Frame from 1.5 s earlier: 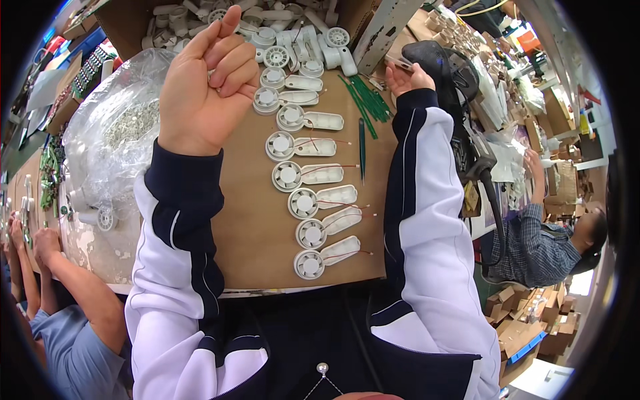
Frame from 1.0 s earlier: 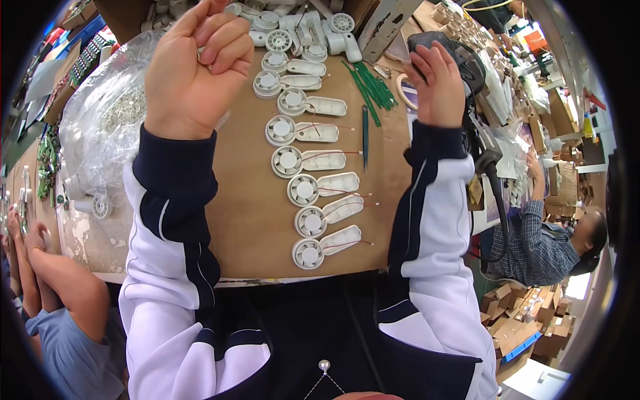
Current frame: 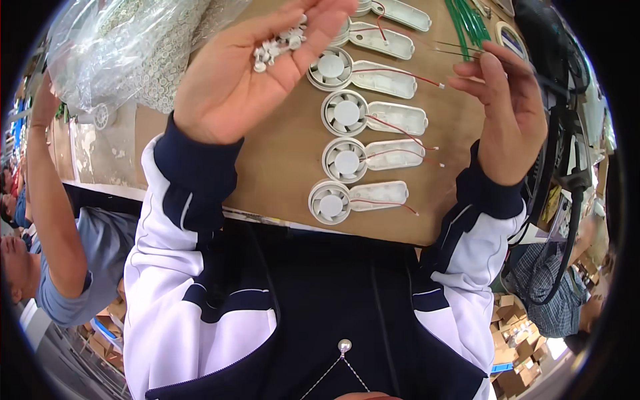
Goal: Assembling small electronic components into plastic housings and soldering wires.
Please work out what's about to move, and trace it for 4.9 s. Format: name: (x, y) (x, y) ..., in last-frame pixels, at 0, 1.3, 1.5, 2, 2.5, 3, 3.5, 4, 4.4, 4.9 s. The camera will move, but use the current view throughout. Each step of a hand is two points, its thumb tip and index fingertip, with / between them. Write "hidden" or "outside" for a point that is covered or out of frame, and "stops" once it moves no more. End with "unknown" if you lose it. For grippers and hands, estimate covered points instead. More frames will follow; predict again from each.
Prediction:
dark green tweezers: (490, 56) (479, 62) (485, 72) (493, 72) (510, 72) (511, 76) (483, 88) (466, 102) (472, 101) (485, 86)
handful of small white plastic buttons: (279, 46) hidden hidden hidden (308, 58) (327, 92) (339, 85) (343, 89) (343, 94) (336, 99)
white fan housing with red wire: (360, 36) (359, 33) (364, 41) (371, 58) (354, 45) stops
left hand: (299, 6)/outside (306, 28)/(304, 18) (318, 38)/(317, 27) (330, 22)/(337, 17) (318, 17)/(351, 10) (348, 48)/(376, 40) (340, 33)/(391, 45) (340, 30)/(396, 48) (357, 40)/(405, 57) (376, 64)/(401, 59)
right hand: (482, 63)/(478, 44) (482, 62)/(472, 44) (482, 63)/(470, 45) (489, 64)/(479, 45) (485, 76)/(492, 64) (480, 89)/(494, 76) (443, 107)/(471, 88) (429, 111)/(445, 97) (434, 110)/(457, 98) (458, 104)/(488, 92)

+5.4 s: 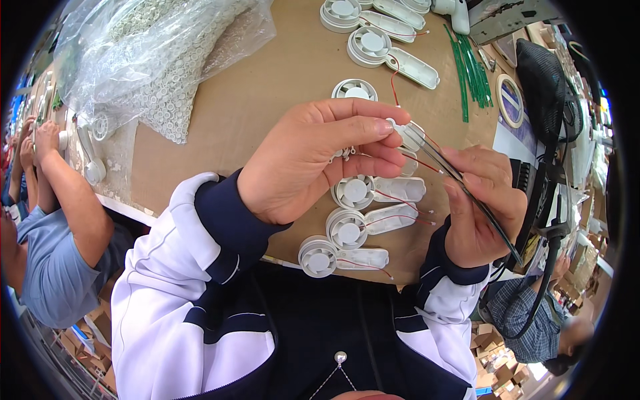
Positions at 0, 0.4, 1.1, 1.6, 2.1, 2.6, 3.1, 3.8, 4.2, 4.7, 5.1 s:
dark green tweezers: (464, 187) (467, 190) (485, 165) (465, 139) (449, 135) (451, 138) (449, 137) (451, 137) (464, 144) (451, 138) (450, 137)
white fan housing with red wire: (364, 99) (364, 99) (364, 99) (376, 115) (378, 115) stops
small white plastic button: (394, 125) (400, 128) (410, 122) (386, 120) (385, 120) (387, 120) (388, 123) hidden hidden hidden hidden
left hand: (381, 126)/(403, 119) (387, 126)/(406, 120) (362, 65)/(374, 64) (361, 100)/(381, 91) (359, 99)/(377, 94) (354, 101)/(377, 95) (345, 111)/(370, 108) stops
right hand: (431, 184)/(460, 182) (426, 181)/(455, 178) (454, 159)/(473, 153) (434, 143)/(445, 134) (419, 138)/(425, 130) (420, 139)/(427, 130) (421, 138)/(426, 132) (420, 137)/(425, 130) (423, 139)/(430, 130) (418, 134)/(428, 128) (415, 132)/(426, 126)

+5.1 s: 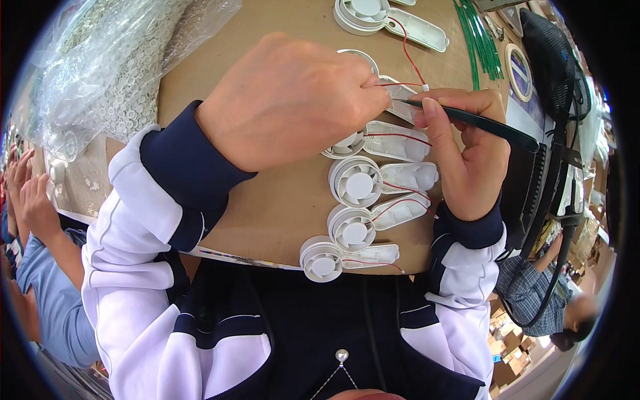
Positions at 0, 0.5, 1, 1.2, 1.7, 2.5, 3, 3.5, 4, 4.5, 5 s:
dark green tweezers: (466, 117) (464, 117) (532, 123) (532, 115) (519, 109) (534, 128) (518, 124) (517, 127) (509, 147) (523, 147) (484, 79)
handful of small white plastic buttons: hidden hidden hidden hidden hidden (408, 59) (416, 70) (416, 78) (413, 79) (414, 72) hidden
white fan housing with red wire: (386, 91) (385, 91) (394, 96) (422, 119) stops
white fan housing with red wire: (390, 19) (390, 19) (390, 19) (396, 21) (371, 11) stops
small white plastic button: hidden hidden hidden hidden hidden hidden hidden hidden (452, 66) (460, 58) (405, 54)
right hand: (424, 111)/(437, 104) (420, 112)/(429, 105) (501, 104)/(508, 97) (509, 94)/(516, 92) (493, 88)/(500, 84) (507, 109)/(524, 104) (479, 105)/(492, 98) (478, 105)/(495, 99) (470, 114)/(497, 111) (486, 115)/(517, 116) (450, 74)/(458, 71)

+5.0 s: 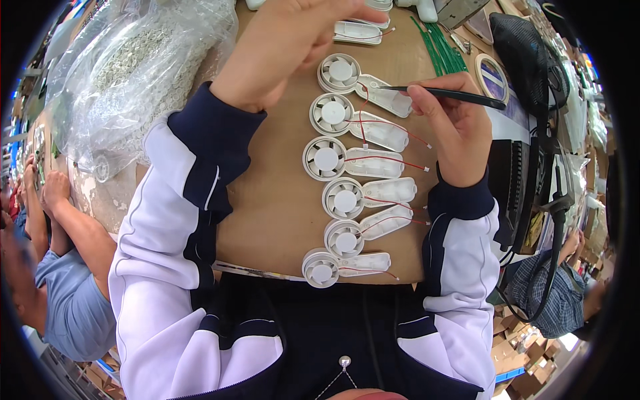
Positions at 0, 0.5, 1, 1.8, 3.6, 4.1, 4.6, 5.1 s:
dark green tweezers: (444, 93) (430, 93) (430, 92) (430, 94) (489, 87) (491, 94) (469, 95) (467, 98)
handful of small white plastic buttons: hidden hidden hidden hidden hidden (368, 53) (374, 60) (382, 68)
white fan housing with red wire: (362, 85) (360, 86) (361, 86) (361, 87) (396, 102) stops
left hand: (364, 22)/(380, 32) (339, 70)/(362, 67) (334, 77)/(349, 78) (333, 78)/(347, 82) (339, 13)/(344, 7) (374, 29)/(398, 32) (384, 30)/(412, 34) (393, 37)/(421, 43)
right hand: (413, 96)/(420, 92) (397, 95)/(404, 93) (400, 95)/(406, 93) (399, 97)/(407, 97) (456, 71)/(467, 69) (462, 79)/(473, 74) (431, 85)/(442, 80) (430, 87)/(440, 78)

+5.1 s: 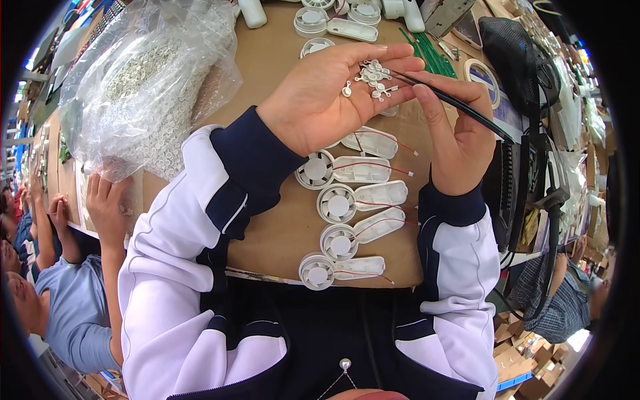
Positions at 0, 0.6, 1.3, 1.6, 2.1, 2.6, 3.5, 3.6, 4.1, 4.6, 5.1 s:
dark green tweezers: (453, 101) (477, 98) (474, 97) (473, 96) (471, 97) (460, 100) (432, 44) (424, 50) (403, 55) stops
handful of small white plastic buttons: (373, 79) (379, 91) (376, 89) (372, 84) (371, 84) hidden hidden hidden hidden hidden hidden
white fan housing with red wire: (322, 48) (322, 48) (322, 48) (322, 48) (322, 48) (322, 48) (322, 48) (338, 65) (343, 65) stops
small white plastic button: hidden (405, 62) (407, 59) (402, 56) (400, 58) (397, 58) (360, 47) (357, 54) (351, 67) (350, 68) hidden
left hand: (381, 49)/(409, 53) (397, 57)/(421, 64) (398, 55)/(415, 60) (395, 55)/(408, 53) (396, 59)/(407, 52) unknown
right hand: (416, 93)/(426, 85) (446, 85)/(457, 81) unknown

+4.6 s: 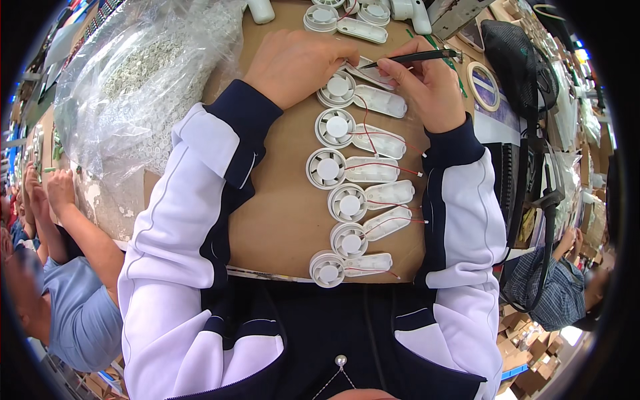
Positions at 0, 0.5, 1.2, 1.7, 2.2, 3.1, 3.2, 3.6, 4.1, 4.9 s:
dark green tweezers: (410, 58) (412, 57) (413, 58) (413, 58) (401, 54) (433, 47) (429, 52) (442, 55) (453, 65) (450, 62)
left hand: (335, 60)/(343, 59) (326, 61)/(343, 62) (330, 62)/(342, 62) (332, 62)/(342, 62) (335, 63)/(341, 64) (325, 63)/(340, 62) (327, 57)/(337, 52) (154, 41)/(148, 32) (180, 2)/(184, 6) (158, 18)/(168, 1)
right hand: (385, 67)/(386, 63) (387, 65)/(390, 62) (387, 66)/(390, 62) (389, 66)/(392, 63) (381, 67)/(388, 61) (406, 44)/(410, 42) (417, 43)/(416, 41) (424, 45)/(419, 43) (440, 60)/(437, 49) (430, 50)/(426, 48)

